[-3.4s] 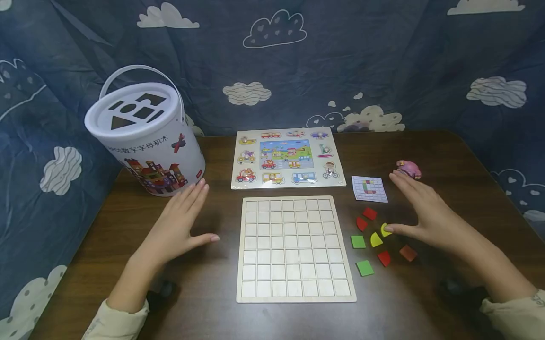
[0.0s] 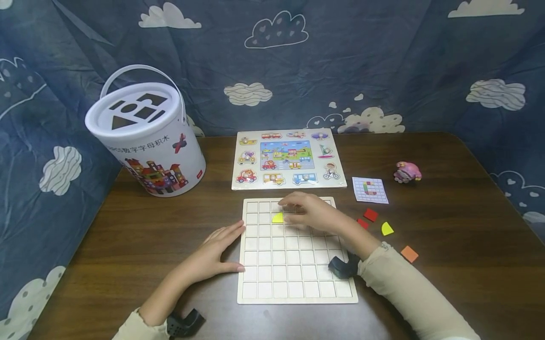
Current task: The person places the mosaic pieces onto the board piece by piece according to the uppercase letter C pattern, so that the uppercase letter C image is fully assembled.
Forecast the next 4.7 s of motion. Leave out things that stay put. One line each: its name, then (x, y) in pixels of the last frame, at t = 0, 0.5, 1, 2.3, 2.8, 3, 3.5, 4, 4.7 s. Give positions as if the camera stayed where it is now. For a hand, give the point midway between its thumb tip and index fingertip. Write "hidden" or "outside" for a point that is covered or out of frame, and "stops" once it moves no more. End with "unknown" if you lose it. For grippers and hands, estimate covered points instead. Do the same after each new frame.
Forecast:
red square tile: (370, 215) (370, 215) (370, 215) (308, 191) (289, 208) (291, 213) stops
right hand: (290, 211) (344, 200) (372, 211) (316, 194) (296, 208) (297, 213) (296, 216) (311, 206) (374, 218)

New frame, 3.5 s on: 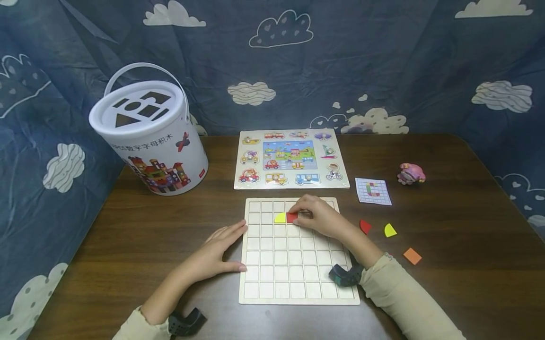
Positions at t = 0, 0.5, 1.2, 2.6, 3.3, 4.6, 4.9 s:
yellow quarter-circle tile: (390, 230) (390, 230) (390, 230) (353, 209) (306, 209) (304, 218) (304, 218)
right hand: (299, 217) (314, 206) (377, 220) (355, 212) (308, 210) (315, 213) (338, 207)

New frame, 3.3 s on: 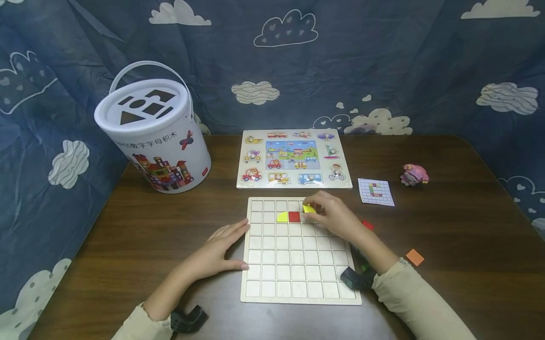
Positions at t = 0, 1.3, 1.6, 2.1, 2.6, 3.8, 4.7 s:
green square tile: (364, 245) (364, 245) (364, 245) (364, 245) (363, 244) (288, 224) (282, 229)
right hand: (311, 210) (317, 213) (340, 207) (368, 232) (367, 243) (295, 223) (289, 229)

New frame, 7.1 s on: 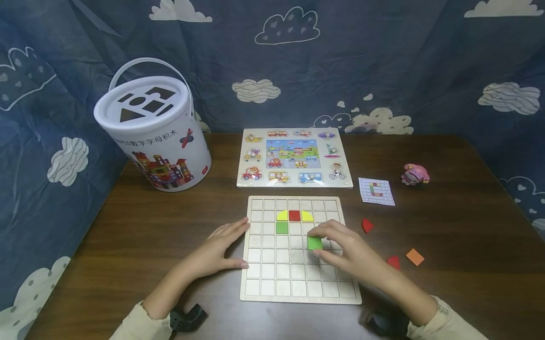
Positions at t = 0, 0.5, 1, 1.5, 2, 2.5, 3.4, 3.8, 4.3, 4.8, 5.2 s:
green square tile: (315, 243) (290, 242) (284, 241) stops
red quarter-circle tile: (367, 226) (367, 226) (367, 226) (367, 226) (367, 226) (367, 225) (312, 240) (288, 253) (283, 254) stops
right hand: (318, 243) (293, 244) (292, 240) (302, 236) (356, 220) (372, 224) (318, 242) (294, 253) (288, 254) (291, 253) (325, 241)

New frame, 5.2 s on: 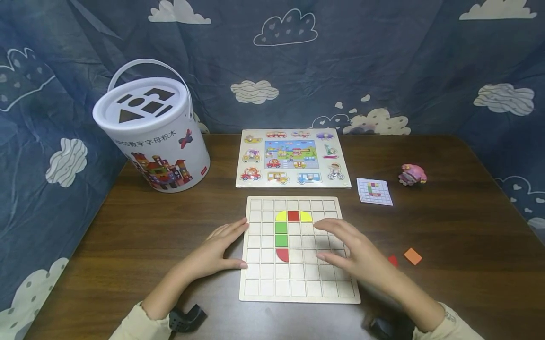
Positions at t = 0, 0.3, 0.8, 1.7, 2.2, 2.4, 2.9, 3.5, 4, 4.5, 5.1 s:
orange square tile: (413, 256) (413, 256) (413, 256) (412, 257) (379, 238) (349, 243) (305, 254) (296, 255) stops
right hand: (323, 241) (367, 234) (412, 243) (413, 254) (383, 241) (355, 243) (309, 254) (300, 255) (331, 247) (385, 258) unknown

